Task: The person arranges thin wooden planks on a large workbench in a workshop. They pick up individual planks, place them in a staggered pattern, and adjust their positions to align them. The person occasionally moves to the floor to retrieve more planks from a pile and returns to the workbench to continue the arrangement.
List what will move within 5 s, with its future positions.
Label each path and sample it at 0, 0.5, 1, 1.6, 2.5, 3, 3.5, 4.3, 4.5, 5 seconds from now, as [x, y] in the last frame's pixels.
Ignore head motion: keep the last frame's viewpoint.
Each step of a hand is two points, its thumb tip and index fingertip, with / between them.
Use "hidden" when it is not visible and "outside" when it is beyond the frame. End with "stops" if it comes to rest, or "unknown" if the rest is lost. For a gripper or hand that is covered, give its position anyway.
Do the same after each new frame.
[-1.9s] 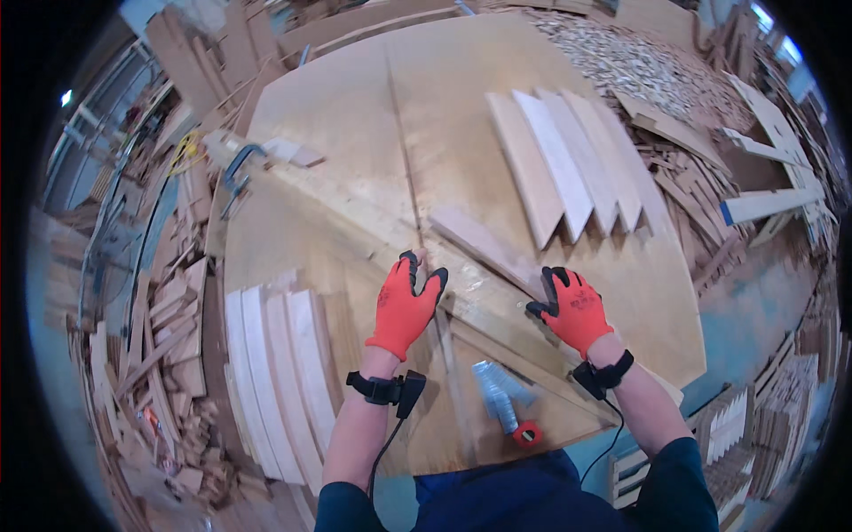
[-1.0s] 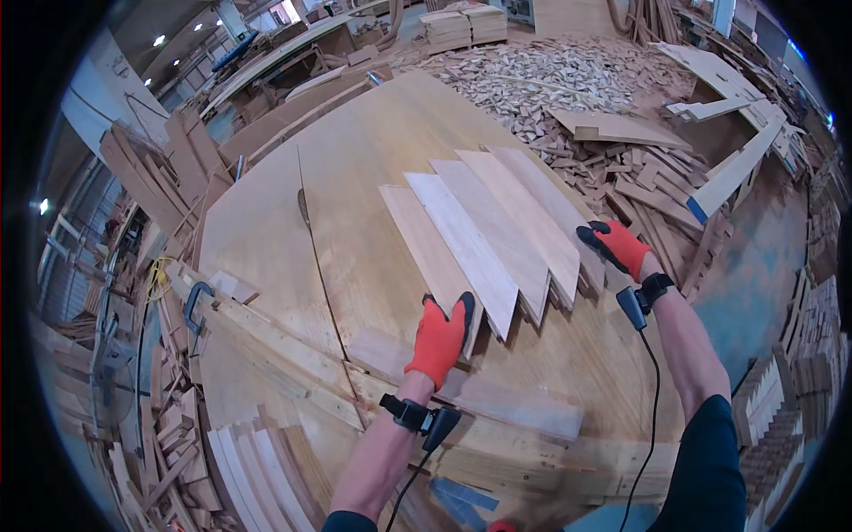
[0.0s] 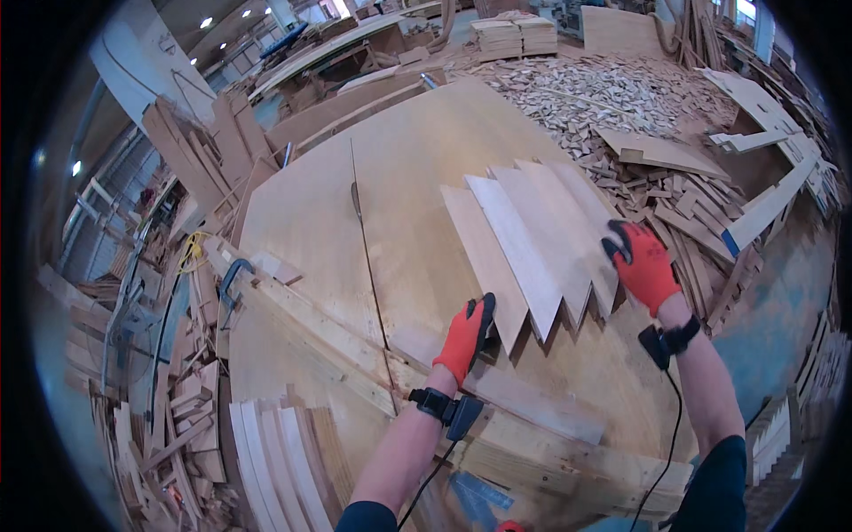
mitred wooden plank: [498, 386] [498, 386] [498, 386] [498, 386] [498, 386] [457, 368] [436, 349] [426, 338] [425, 335] [432, 325]
left hand: [487, 302]/[491, 309] [482, 304]/[494, 308] [476, 305]/[489, 302] [475, 307]/[489, 301] [440, 331]/[445, 317] [361, 385]/[344, 365] [358, 388]/[336, 376] [359, 385]/[335, 372] [360, 383]/[335, 371] [366, 378]/[341, 368]
right hand: [608, 256]/[614, 233] [546, 333]/[551, 317] [591, 290]/[588, 272] [634, 255]/[625, 254] [578, 411]/[587, 376] [507, 410]/[511, 380] [500, 391]/[495, 367] [484, 376]/[479, 350] [486, 375]/[481, 346] [492, 370]/[488, 343]

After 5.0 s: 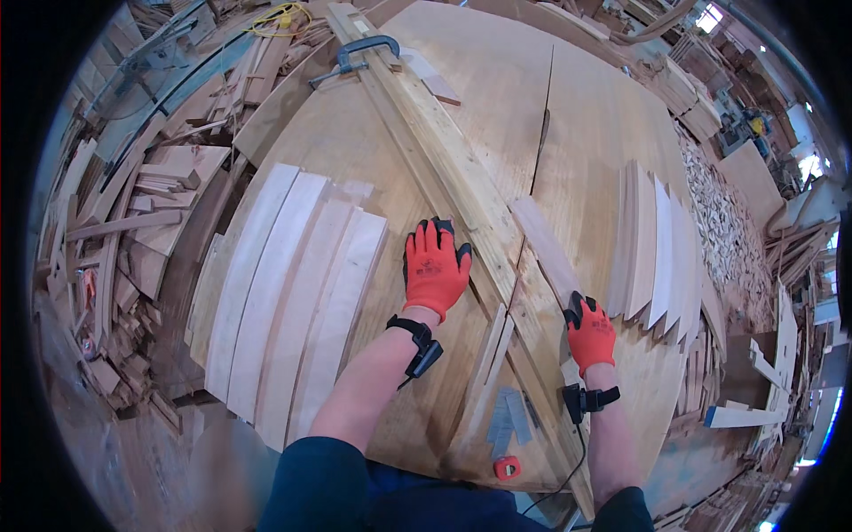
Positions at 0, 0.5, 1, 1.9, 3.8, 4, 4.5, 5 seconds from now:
mitred wooden plank: [550, 253] [555, 250] [546, 258] [536, 263] [530, 294] [507, 243] [475, 202] [476, 205]
left hand: [464, 253]/[442, 226] [466, 250]/[445, 222] [458, 261]/[439, 232] [457, 261]/[439, 235] [644, 302]/[659, 246] [562, 307]/[571, 261] [481, 234]/[478, 209] [469, 218]/[465, 197]
right hand: [569, 324]/[580, 300] [571, 319]/[583, 297] [567, 318]/[577, 299] [558, 326]/[572, 304] [567, 394]/[602, 362] [551, 351]/[582, 320] [533, 286]/[534, 264] [535, 284]/[538, 265]

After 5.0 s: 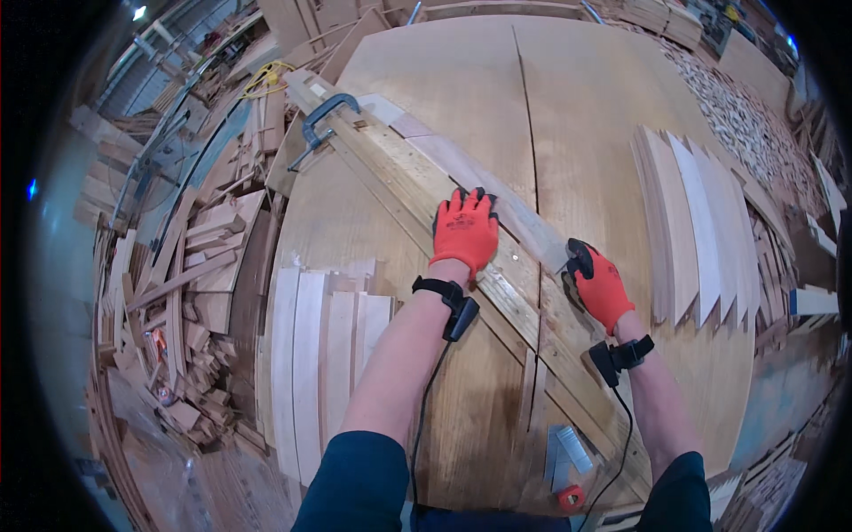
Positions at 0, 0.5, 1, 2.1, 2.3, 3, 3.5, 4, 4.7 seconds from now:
mitred wooden plank: [499, 194] [494, 196] [497, 197] [495, 187] [493, 186] [486, 185] [477, 187] [475, 181] [480, 185]
right hand: [575, 270]/[575, 248] [574, 341]/[582, 326] [569, 340]/[585, 335] [573, 336]/[591, 333] [572, 339]/[591, 336] [555, 273]/[576, 261] [676, 183]/[669, 187] [540, 227]/[550, 236] [583, 311]/[589, 301]

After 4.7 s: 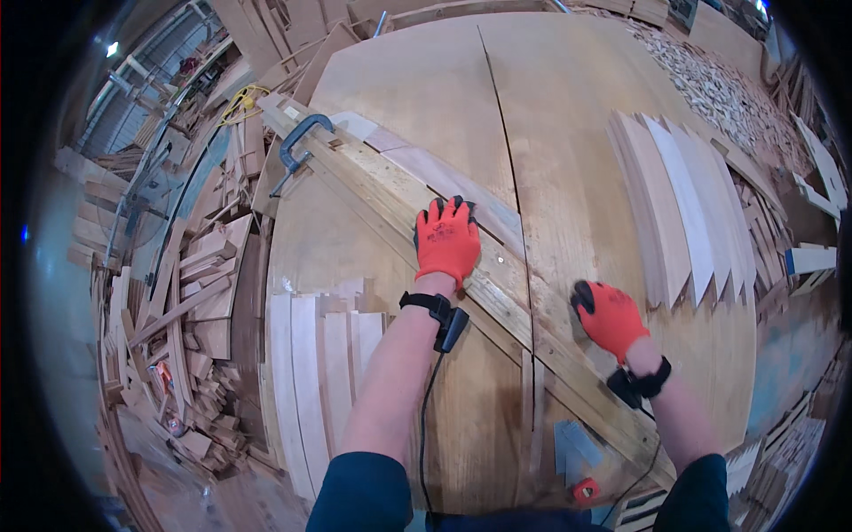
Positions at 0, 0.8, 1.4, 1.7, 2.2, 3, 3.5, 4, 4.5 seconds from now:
mitred wooden plank: [459, 188] [461, 192] [459, 187] [462, 188] [463, 191] [461, 191] [458, 195] [449, 183] [517, 207]
left hand: [472, 225]/[462, 206] [474, 225]/[466, 205] [473, 223]/[466, 203] [473, 222]/[465, 201] [471, 223]/[464, 200] [472, 224]/[463, 202] [468, 223]/[454, 202] [475, 225]/[461, 205] [460, 211]/[456, 198]
right hand: [577, 303]/[582, 293] [584, 369]/[602, 345] [582, 367]/[599, 345] [582, 367]/[600, 345] [580, 367]/[598, 346] [582, 368]/[600, 347] [571, 326]/[584, 299] [493, 234]/[504, 203] [546, 259]/[571, 223]

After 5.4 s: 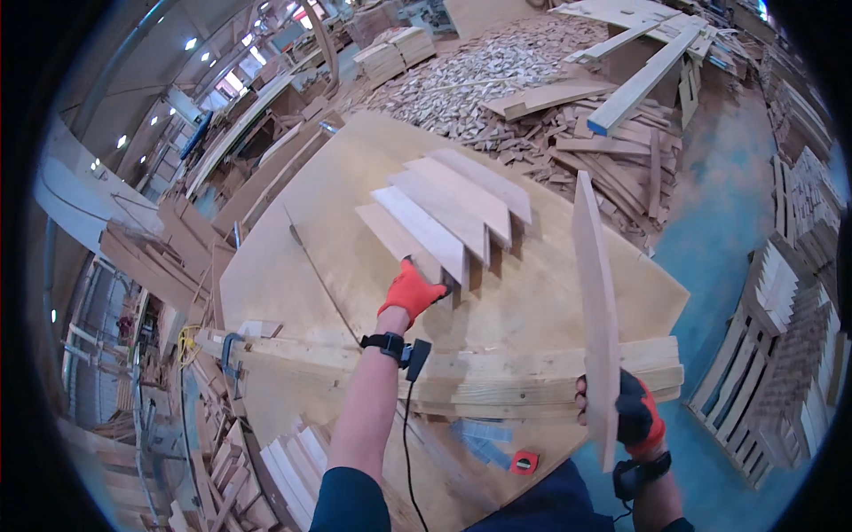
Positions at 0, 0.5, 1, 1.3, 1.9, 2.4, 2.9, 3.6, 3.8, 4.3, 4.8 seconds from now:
mitred wooden plank: [598, 319] [550, 311] [388, 373] [328, 382] [297, 442] [301, 456] [324, 472] [343, 437] [353, 432] [364, 430] [366, 445]
pale pink mitred wooden plank: [399, 243] [367, 258] [352, 381] [332, 392] [288, 466] [313, 494] [268, 468] [317, 491] [322, 485] [316, 487] [305, 483]
left hand: [449, 287]/[407, 258] [363, 299]/[375, 284] [387, 488]/[379, 465] [391, 496]/[388, 472] [289, 499]/[265, 462] [296, 501]/[281, 481] [307, 510]/[284, 486] [307, 510]/[287, 486] [309, 508]/[287, 481] [297, 503]/[256, 476] [301, 500]/[256, 476]
right hand: [617, 399]/[591, 365] [571, 404]/[550, 355] [410, 423]/[398, 398] [364, 444]/[351, 412] [355, 483]/[336, 452] [383, 467]/[362, 456] [394, 462]/[377, 453] [402, 451]/[386, 450] [407, 449]/[386, 449] [410, 449]/[391, 450] [404, 460]/[389, 454]

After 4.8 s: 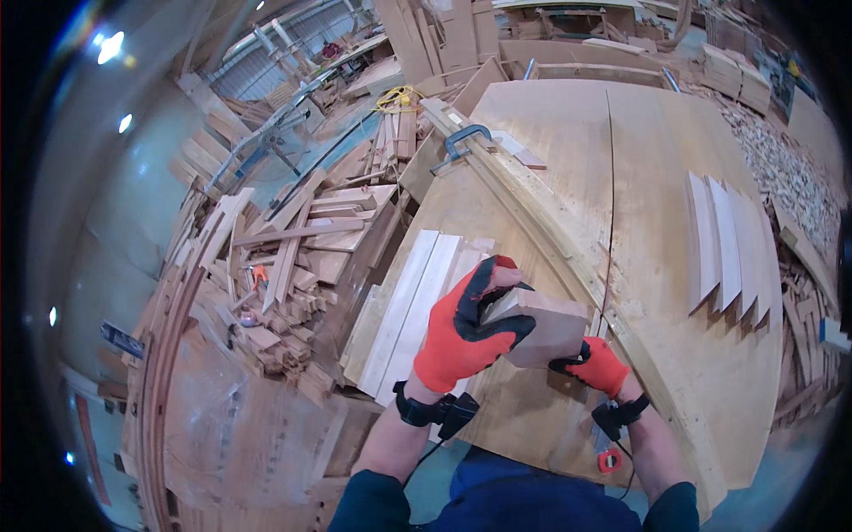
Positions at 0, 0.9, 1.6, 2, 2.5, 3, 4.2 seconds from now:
mitred wooden plank: [549, 326] [535, 311] [587, 377] [638, 350] [652, 352] [759, 300] [763, 254]
pale pink mitred wooden plank: [506, 309] [516, 314] [584, 368] [600, 353] [656, 341] [676, 320] [714, 250]
left hand: [521, 328]/[505, 264] [482, 241]/[469, 196] [537, 329]/[550, 323] [584, 330]/[592, 322] [640, 330]/[638, 330] [658, 280]/[658, 285] [700, 230]/[689, 217]
right hand: [561, 368]/[555, 351] [550, 396]/[540, 371] [575, 424]/[569, 410] [623, 408]/[619, 392] [616, 407]/[627, 388] [754, 342]/[767, 330] [720, 339]/[734, 301]

